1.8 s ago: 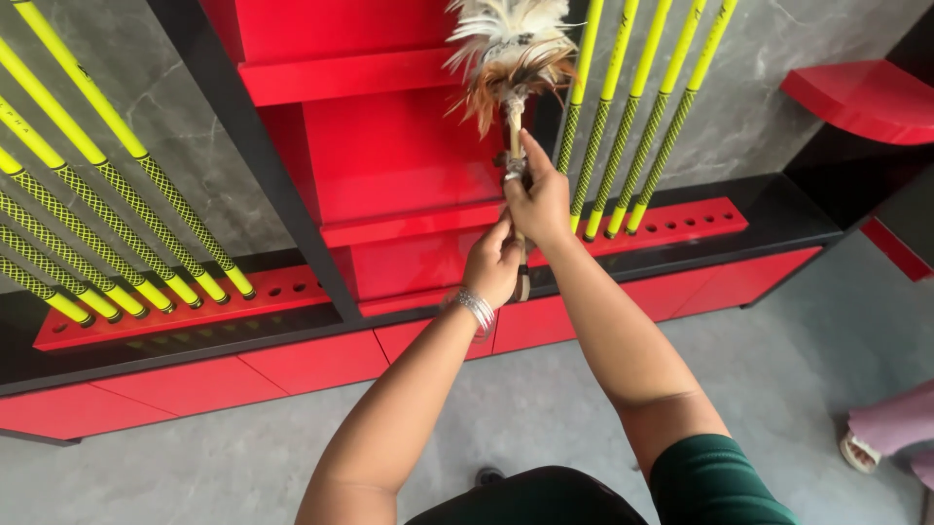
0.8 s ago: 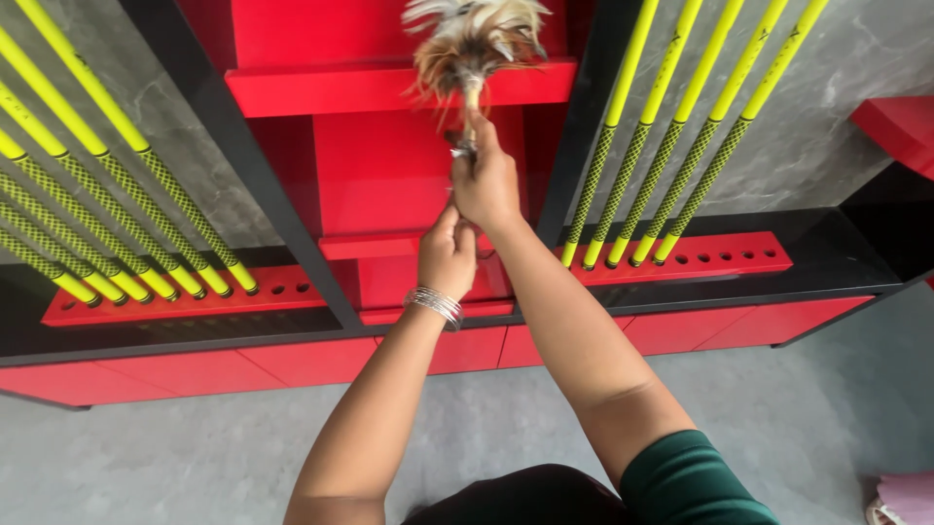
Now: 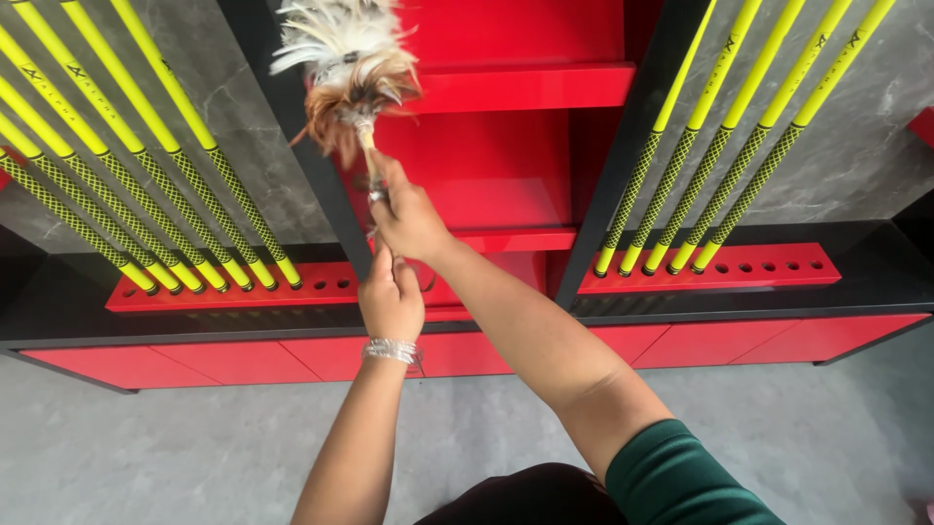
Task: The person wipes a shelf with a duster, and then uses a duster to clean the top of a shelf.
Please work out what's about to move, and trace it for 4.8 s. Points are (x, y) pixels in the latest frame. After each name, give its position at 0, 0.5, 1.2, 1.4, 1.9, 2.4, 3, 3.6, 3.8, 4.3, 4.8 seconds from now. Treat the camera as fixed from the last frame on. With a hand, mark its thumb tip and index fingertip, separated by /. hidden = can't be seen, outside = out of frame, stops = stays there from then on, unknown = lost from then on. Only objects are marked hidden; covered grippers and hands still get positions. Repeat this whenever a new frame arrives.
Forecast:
feather duster with wooden handle: (358, 92) (538, 60) (552, 59) (497, 65) (378, 92) (414, 85) (604, 66) (495, 79) (447, 89) (408, 104) (588, 68)
left hand: (400, 261)/(390, 225) (513, 242)/(511, 205) (527, 225)/(532, 199) (491, 229)/(493, 201) (406, 252)/(410, 233) (442, 273)/(432, 232) (576, 242)/(581, 202) (497, 252)/(498, 242) (465, 261)/(467, 251) (455, 285)/(431, 237) (560, 252)/(561, 202)
right hand: (379, 199)/(375, 147) (516, 175)/(534, 122) (531, 164)/(547, 116) (488, 167)/(497, 117) (394, 195)/(394, 149) (425, 214)/(435, 156) (580, 159)/(600, 115) (491, 181)/(501, 128) (451, 192)/(456, 136) (424, 208)/(429, 158) (566, 165)/(588, 116)

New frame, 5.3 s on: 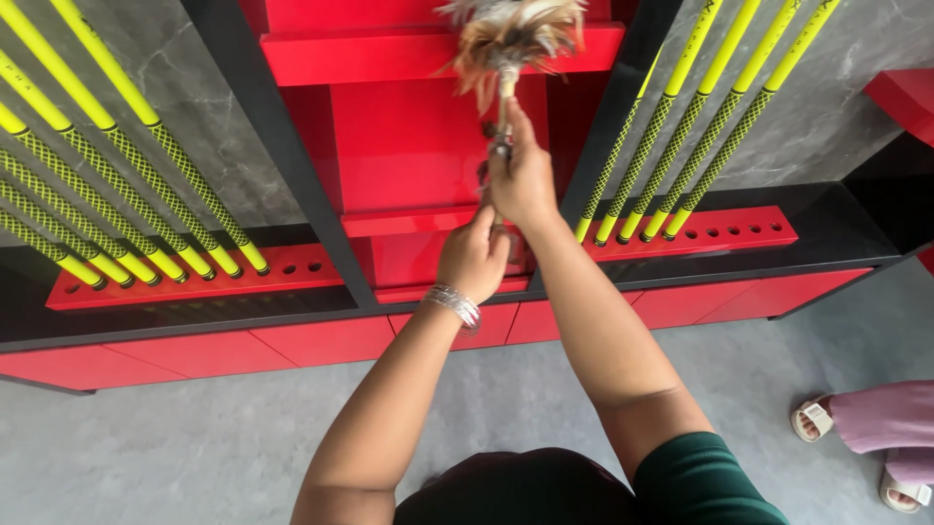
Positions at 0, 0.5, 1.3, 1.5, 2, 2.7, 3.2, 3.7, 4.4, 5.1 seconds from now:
feather duster with wooden handle: (511, 44) (362, 68) (559, 36) (572, 37) (481, 46) (355, 61) (574, 4) (531, 29) (362, 47) (566, 37)
left hand: (498, 231)/(501, 202) (407, 253)/(398, 215) (531, 234)/(524, 181) (549, 222)/(546, 177) (481, 230)/(480, 196) (418, 250)/(389, 205) (535, 216)/(529, 162) (513, 215)/(509, 171) (434, 241)/(406, 194) (530, 220)/(528, 176)
right hand: (497, 149)/(513, 99) (383, 180)/(381, 122) (531, 141)/(560, 93) (551, 137)/(568, 98) (471, 151)/(484, 110) (376, 164)/(377, 122) (544, 141)/(564, 89) (519, 166)/(525, 123) (411, 192)/(402, 140) (537, 168)/(549, 129)

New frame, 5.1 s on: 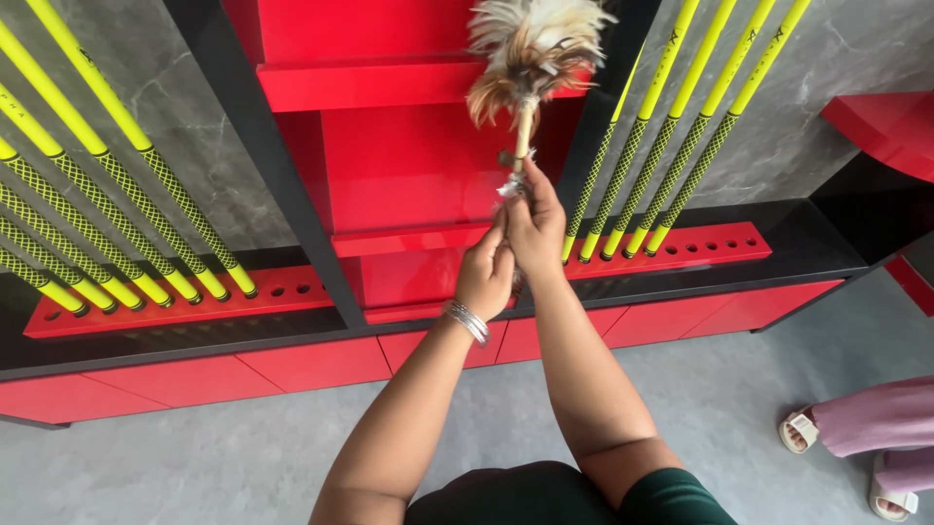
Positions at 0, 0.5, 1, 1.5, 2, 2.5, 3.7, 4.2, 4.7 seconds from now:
feather duster with wooden handle: (533, 73) (426, 75) (308, 111) (500, 55) (484, 73) (334, 90) (463, 67) (333, 92) (468, 49)
left hand: (507, 242)/(504, 201) (432, 253)/(430, 219) (371, 284)/(348, 246) (484, 253)/(476, 206) (472, 249)/(468, 216) (394, 264)/(375, 227) (471, 243)/(462, 207) (401, 265)/(380, 227) (471, 257)/(461, 215)
right hand: (512, 193)/(522, 156) (430, 208)/(430, 167) (356, 240)/(346, 198) (485, 196)/(497, 151) (474, 200)/(479, 158) (378, 223)/(367, 179) (469, 199)/(469, 157) (380, 225)/(368, 180) (466, 205)/(476, 158)

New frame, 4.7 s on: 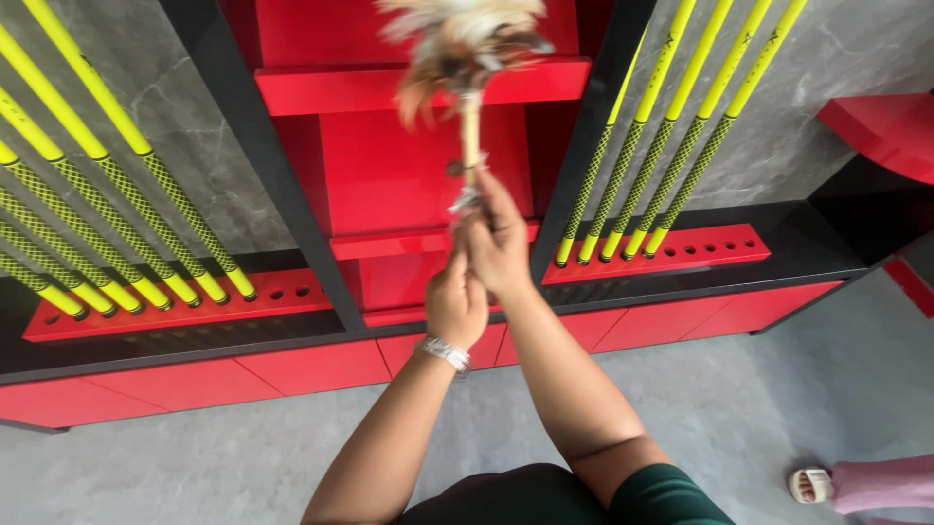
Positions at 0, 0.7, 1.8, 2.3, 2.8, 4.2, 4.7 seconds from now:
feather duster with wooden handle: (468, 66) (474, 90) (382, 203) (470, 300) (519, 345) (537, 255) (502, 252)
left hand: (471, 268)/(462, 226) (470, 262)/(463, 224) (415, 388)/(403, 348) (515, 487)/(495, 442) outside/(535, 493) (533, 403)/(531, 368) (507, 401)/(498, 366)
right hand: (467, 217)/(477, 171) (471, 216)/(473, 176) (404, 348)/(407, 293) (498, 453)/(496, 416) (545, 495)/(544, 470) (534, 350)/(546, 320) (499, 353)/(509, 317)

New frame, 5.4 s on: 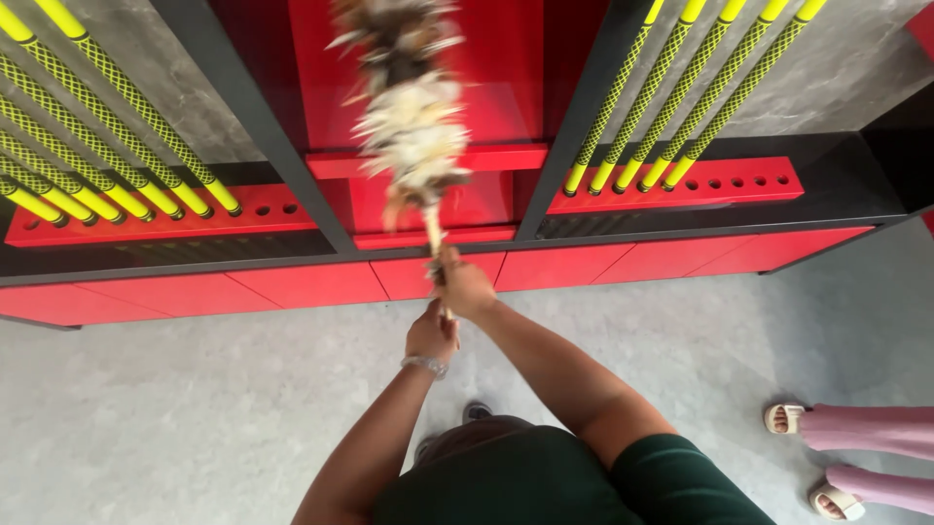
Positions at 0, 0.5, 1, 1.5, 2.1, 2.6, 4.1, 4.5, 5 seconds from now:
feather duster with wooden handle: (419, 152) (505, 141) (371, 164) (426, 137) (422, 147) (358, 168) (491, 141) (490, 140) (484, 135)
left hand: (454, 321)/(446, 305) (488, 290)/(484, 288) (412, 322)/(402, 307) (429, 309)/(424, 291) (420, 312)/(419, 300) (408, 331)/(397, 314) (478, 312)/(473, 276) (479, 313)/(474, 279) (327, 150)/(277, 100)
right hand: (438, 291)/(442, 248) (486, 257)/(501, 216) (397, 290)/(398, 242) (423, 269)/(435, 221) (416, 272)/(428, 227) (390, 299)/(391, 248) (473, 261)/(491, 220) (473, 262)/(490, 220) (469, 253)/(478, 215)

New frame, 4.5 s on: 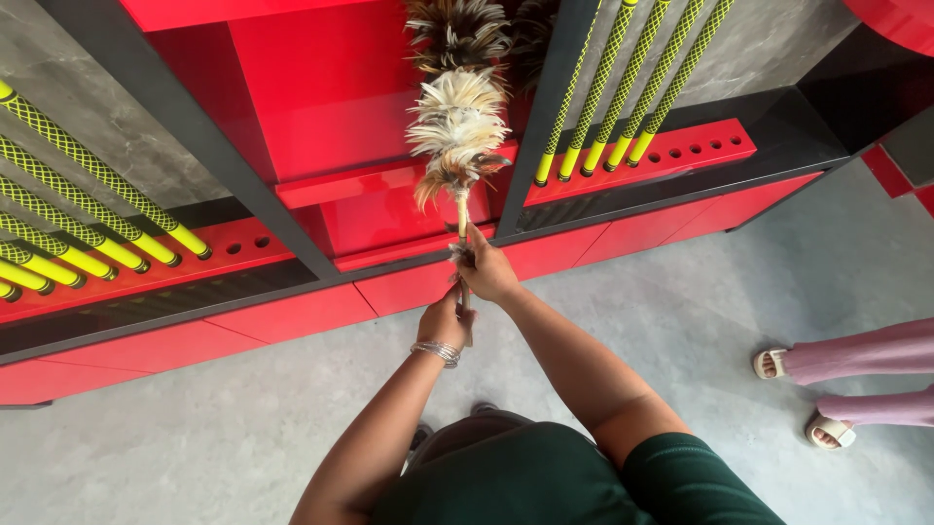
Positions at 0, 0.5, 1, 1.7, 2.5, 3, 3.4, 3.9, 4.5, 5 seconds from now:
feather duster with wooden handle: (460, 141) (453, 137) (448, 133) (452, 135) (354, 147) (436, 129) (401, 124) (367, 165) (359, 178) (445, 132)
left hand: (474, 313)/(464, 281) (301, 172)/(242, 129) outside outside (155, 25)/outside (149, 26)/outside (149, 25)/outside (145, 28)/outside (145, 27)/outside (152, 38)/outside
right hand: (461, 264)/(471, 220) (455, 255)/(459, 217) (451, 250)/(459, 213) (465, 234)/(460, 220) (381, 242)/(380, 214) (451, 216)/(448, 205) (406, 211)/(406, 200) (403, 254)/(404, 231) (383, 263)/(381, 228) (437, 208)/(436, 200)

